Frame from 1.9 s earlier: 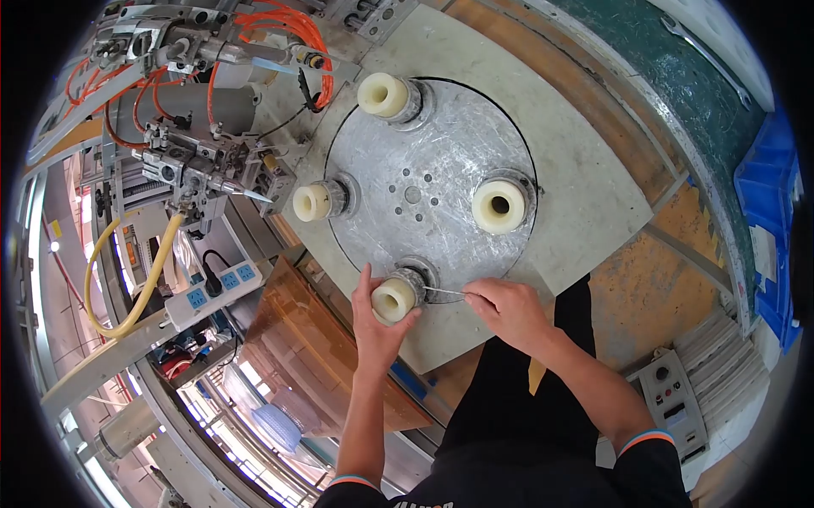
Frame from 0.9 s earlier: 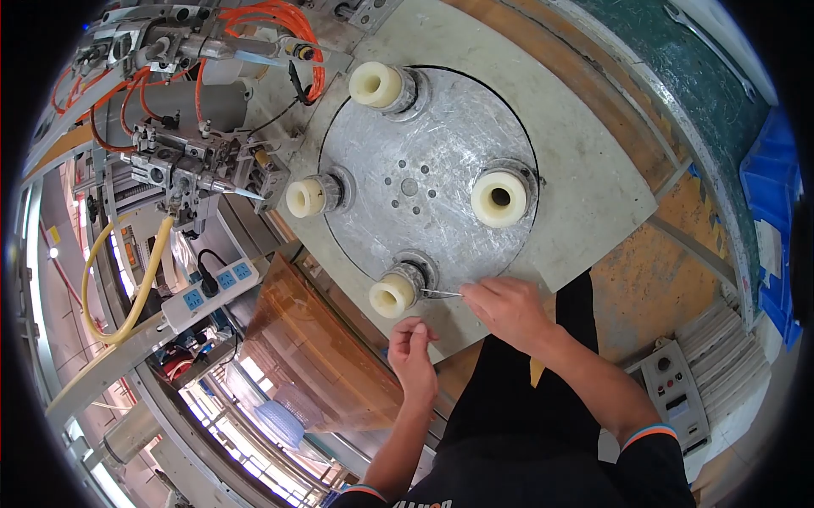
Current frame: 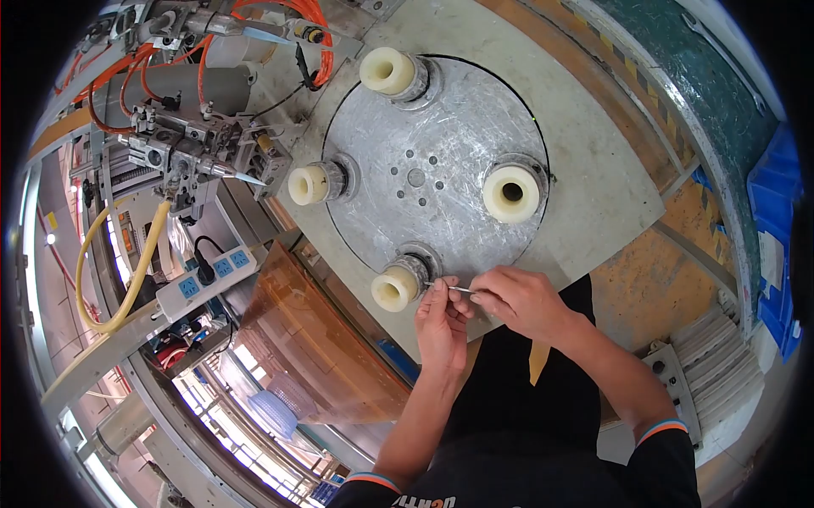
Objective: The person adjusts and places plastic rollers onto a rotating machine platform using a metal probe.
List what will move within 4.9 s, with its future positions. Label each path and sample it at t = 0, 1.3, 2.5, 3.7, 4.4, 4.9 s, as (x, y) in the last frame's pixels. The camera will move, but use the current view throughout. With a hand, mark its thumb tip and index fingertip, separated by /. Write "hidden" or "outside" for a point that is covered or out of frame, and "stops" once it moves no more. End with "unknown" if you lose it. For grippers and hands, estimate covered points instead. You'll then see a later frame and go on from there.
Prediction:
metal hex key probe: (455, 288) (461, 283) (486, 290) (573, 344) (581, 344) (583, 334)
left hand: (436, 281)/(453, 280) (431, 279)/(447, 279) (452, 278)/(469, 279) (567, 329)/(574, 337) (571, 328)/(576, 332) (574, 320)/(579, 322)
right hand: (475, 300)/(487, 295) (481, 281)/(500, 279) (575, 287)/(558, 297) (582, 240)/(571, 234) (579, 245)/(570, 235) (580, 249)/(573, 239)

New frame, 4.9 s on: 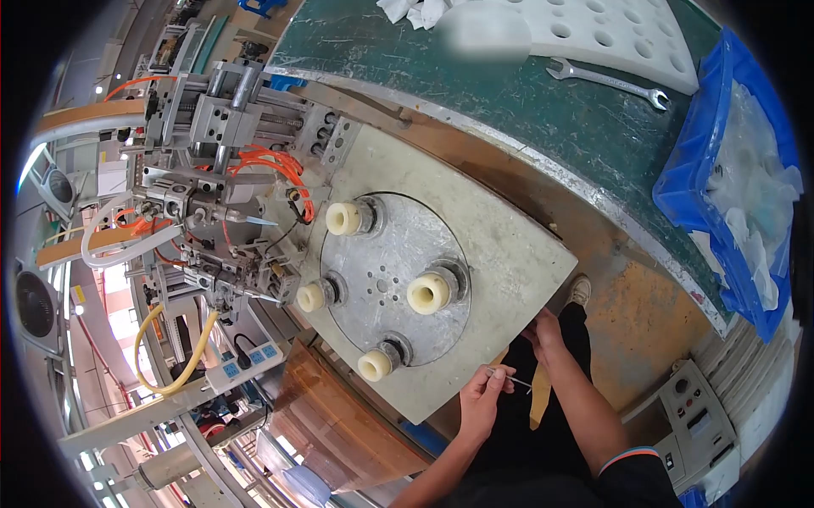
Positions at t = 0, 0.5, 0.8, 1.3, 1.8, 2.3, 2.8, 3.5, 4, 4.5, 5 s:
metal hex key probe: (514, 380) (516, 377) (528, 367) (534, 310) (489, 272) (481, 269) (478, 269) stops
left hand: (499, 370)/(511, 371) (504, 365)/(513, 364) (516, 357)/(522, 356) (512, 309)/(524, 304) (475, 272)/(486, 269) (467, 269)/(477, 267) (466, 269)/(479, 263) (459, 270)/(472, 263) stops
right hand: (531, 309)/(525, 303) (533, 310)/(526, 303) (536, 313)/(529, 307) (560, 315)/(552, 305) (512, 273)/(512, 268) (501, 268)/(503, 265) (495, 270)/(498, 275) (492, 249)/(496, 250) (497, 262)/(507, 249) (492, 253)/(501, 241) (492, 259)/(512, 267)

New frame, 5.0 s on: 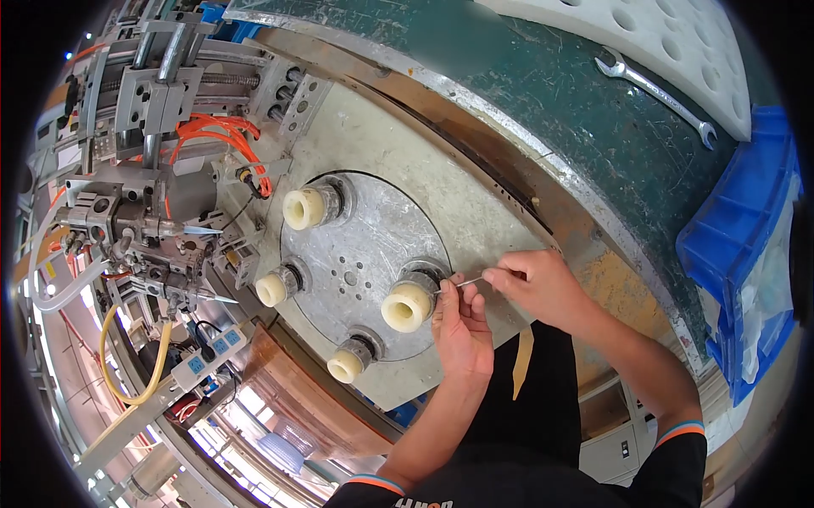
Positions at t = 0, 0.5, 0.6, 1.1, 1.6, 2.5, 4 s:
metal hex key probe: (466, 283) (465, 282) (468, 284) (531, 337) (521, 358) (380, 361) (387, 364)
left hand: (440, 284)/(453, 278) (440, 283)/(454, 276) (439, 284)/(453, 278) (513, 332)/(526, 327) (427, 335)/(419, 292) (361, 382)/(333, 355) (371, 360)/(383, 356)
right hand: (487, 283)/(508, 291) (487, 277)/(504, 273) (485, 274)/(498, 287) (559, 335)/(556, 334) (539, 366)/(538, 362) (399, 363)/(398, 357) (399, 380)/(417, 377)

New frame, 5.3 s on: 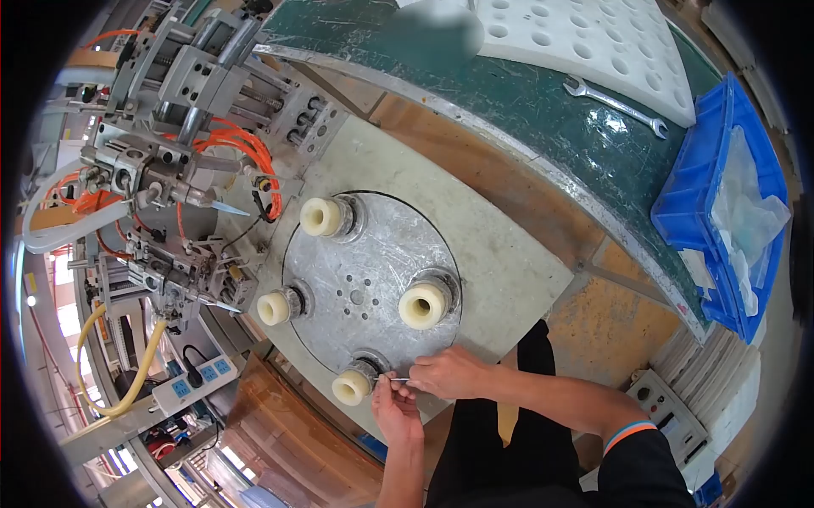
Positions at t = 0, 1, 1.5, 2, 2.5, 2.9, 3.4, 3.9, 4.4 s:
metal hex key probe: (398, 380) (298, 449) (295, 442) stops
left hand: (381, 377)/(390, 377) (297, 450)/(297, 443) (296, 442)/(297, 439) (290, 441)/(287, 437) stops
right hand: (415, 385)/(428, 379) (513, 309)/(505, 307) (516, 310)/(508, 312) (520, 309)/(509, 312) (523, 305)/(512, 309) (519, 304)/(508, 306) (520, 309)/(504, 311) (519, 306)/(503, 311) (518, 313)/(501, 315)

